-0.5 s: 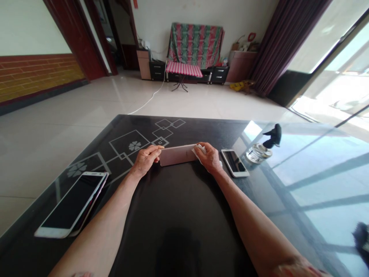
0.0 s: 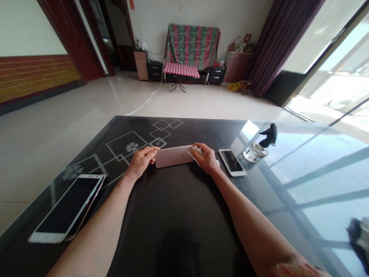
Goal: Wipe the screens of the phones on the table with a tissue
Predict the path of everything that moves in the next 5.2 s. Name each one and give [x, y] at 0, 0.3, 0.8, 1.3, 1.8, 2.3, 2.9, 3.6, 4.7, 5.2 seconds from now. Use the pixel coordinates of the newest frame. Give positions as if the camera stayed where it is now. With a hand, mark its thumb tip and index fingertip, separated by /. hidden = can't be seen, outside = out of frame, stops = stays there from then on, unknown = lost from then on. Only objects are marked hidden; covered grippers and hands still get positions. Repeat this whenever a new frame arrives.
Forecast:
white phone with rose-gold back: [174, 156] [174, 156] [174, 156] [173, 155] [171, 156] [172, 155] [173, 156] [173, 154] [172, 154] [188, 155]
white tissue: [194, 152] [195, 151] [198, 148] [214, 162] [196, 160] [210, 161] [207, 171] [200, 172] [215, 159] [213, 171]
left hand: [157, 151]/[159, 149] [157, 151]/[160, 149] [157, 151]/[159, 149] [158, 151]/[160, 150] [158, 151]/[161, 150] [158, 151]/[160, 150] [157, 152]/[159, 150] [157, 152]/[159, 150] [156, 151]/[159, 149] [170, 162]/[176, 159]
right hand: [193, 150]/[192, 148] [193, 153]/[192, 147] [195, 148]/[198, 145] [191, 154]/[187, 148] [172, 152]/[166, 150] [188, 146]/[185, 142] [181, 159]/[180, 155] [173, 163]/[172, 159] [192, 148]/[190, 146] [207, 151]/[206, 152]

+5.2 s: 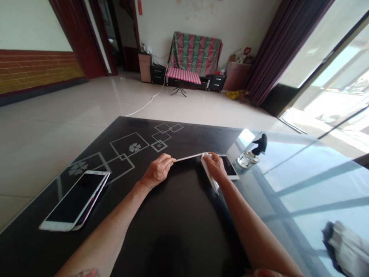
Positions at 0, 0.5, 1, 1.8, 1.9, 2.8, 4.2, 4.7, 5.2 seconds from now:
white phone with rose-gold back: [188, 158] [184, 175] [184, 178] [184, 178] [185, 178] [190, 173] [192, 171] [195, 167] [191, 165]
white tissue: [209, 175] [213, 191] [213, 206] [203, 216] stops
left hand: [172, 163]/[176, 161] [171, 187]/[178, 181] [169, 187]/[175, 183] [175, 193]/[179, 191] [175, 193]/[179, 191] [174, 173]/[178, 170] [183, 181]/[184, 166] [187, 179]/[188, 168] [185, 179]/[182, 166]
right hand: [205, 156]/[204, 157] [208, 171]/[205, 168] [217, 180]/[213, 174] [197, 179]/[195, 175] [196, 179]/[195, 176] [200, 180]/[197, 176] [190, 186]/[197, 168] [195, 183]/[196, 169] [194, 184]/[193, 168]

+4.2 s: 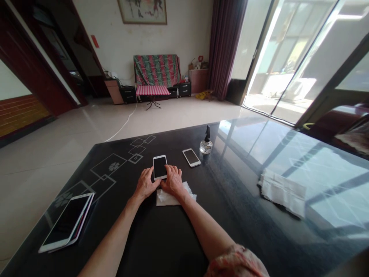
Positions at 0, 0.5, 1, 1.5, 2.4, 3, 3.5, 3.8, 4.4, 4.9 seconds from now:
white phone with rose-gold back: [160, 168] [162, 165] [160, 164] [160, 164] [188, 153] [191, 155] stops
white smartphone: [67, 221] [67, 221] [67, 221] [67, 221] [67, 221] [67, 221] [67, 221] [67, 221] [67, 221] [75, 211]
left hand: [158, 178]/[156, 167] [160, 176]/[160, 168] [160, 177]/[156, 167] [159, 174]/[156, 165] [188, 160]/[186, 155] [193, 163]/[190, 158] [193, 164]/[191, 159] [194, 164]/[191, 159] [182, 168]/[182, 162] [84, 216]/[67, 210]
right hand: [163, 180]/[165, 165] [166, 177]/[165, 166] [166, 178]/[163, 166] [165, 173]/[164, 165] [196, 159]/[195, 154] [200, 161]/[198, 156] [199, 161]/[198, 156] [199, 160]/[199, 156] [200, 159]/[200, 155] [179, 164]/[175, 157]

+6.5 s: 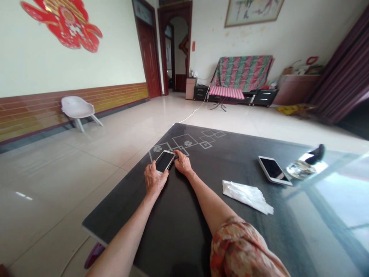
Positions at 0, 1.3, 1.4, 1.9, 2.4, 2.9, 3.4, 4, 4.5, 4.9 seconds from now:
white tissue: [247, 196] [247, 196] [247, 196] [242, 195] [243, 196] [239, 191] [226, 165] [248, 174] [244, 168] [247, 177]
white smartphone: [164, 161] [216, 166] [218, 165] [221, 167] [224, 168] [224, 167] [223, 167] [223, 166] [223, 169] [223, 165]
left hand: [165, 169]/[155, 160] [215, 173]/[209, 161] [218, 173]/[211, 161] [218, 171]/[214, 164] [223, 179]/[220, 163] [223, 179]/[219, 162] [222, 179]/[218, 160] [221, 177]/[217, 160] [222, 178]/[215, 158] [224, 177]/[215, 158]
right hand: [178, 160]/[174, 151] [241, 175]/[234, 170] [243, 178]/[236, 175] [246, 182]/[241, 181] [238, 191]/[234, 181] [239, 186]/[237, 183] [230, 169]/[228, 158] [226, 170]/[222, 169] [224, 159]/[218, 158] [225, 170]/[216, 169]

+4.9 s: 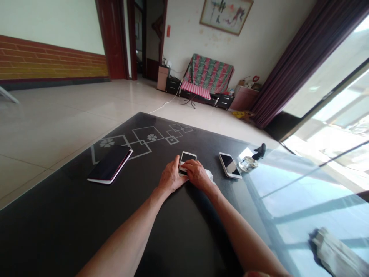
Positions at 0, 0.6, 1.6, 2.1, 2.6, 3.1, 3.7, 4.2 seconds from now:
white tissue: [209, 175] [205, 165] [209, 168] [207, 162] [207, 161] [206, 161] [206, 165] [207, 165]
left hand: [187, 177]/[179, 155] [186, 177]/[180, 156] [188, 178]/[182, 168] stops
right hand: [188, 169]/[180, 167] [188, 156]/[182, 153] [186, 157]/[183, 158] [186, 153]/[182, 154] [186, 153]/[183, 153] [186, 157]/[182, 157] stops

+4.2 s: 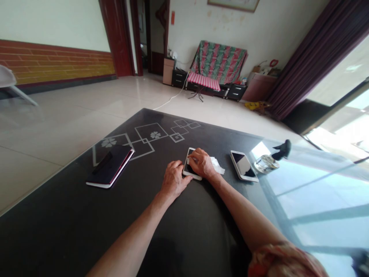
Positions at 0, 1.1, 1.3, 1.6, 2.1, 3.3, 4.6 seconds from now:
left hand: [190, 176]/[187, 170] [185, 175]/[187, 164] [185, 174]/[187, 162] [185, 174]/[186, 161] [183, 175]/[188, 162] [181, 174]/[189, 162] [184, 176]/[190, 160]
right hand: [192, 158]/[188, 159] [190, 162]/[186, 162] [191, 161]/[187, 161] [190, 161]/[187, 161] [189, 168]/[186, 168] [189, 169]/[185, 169] [196, 173]/[191, 174]

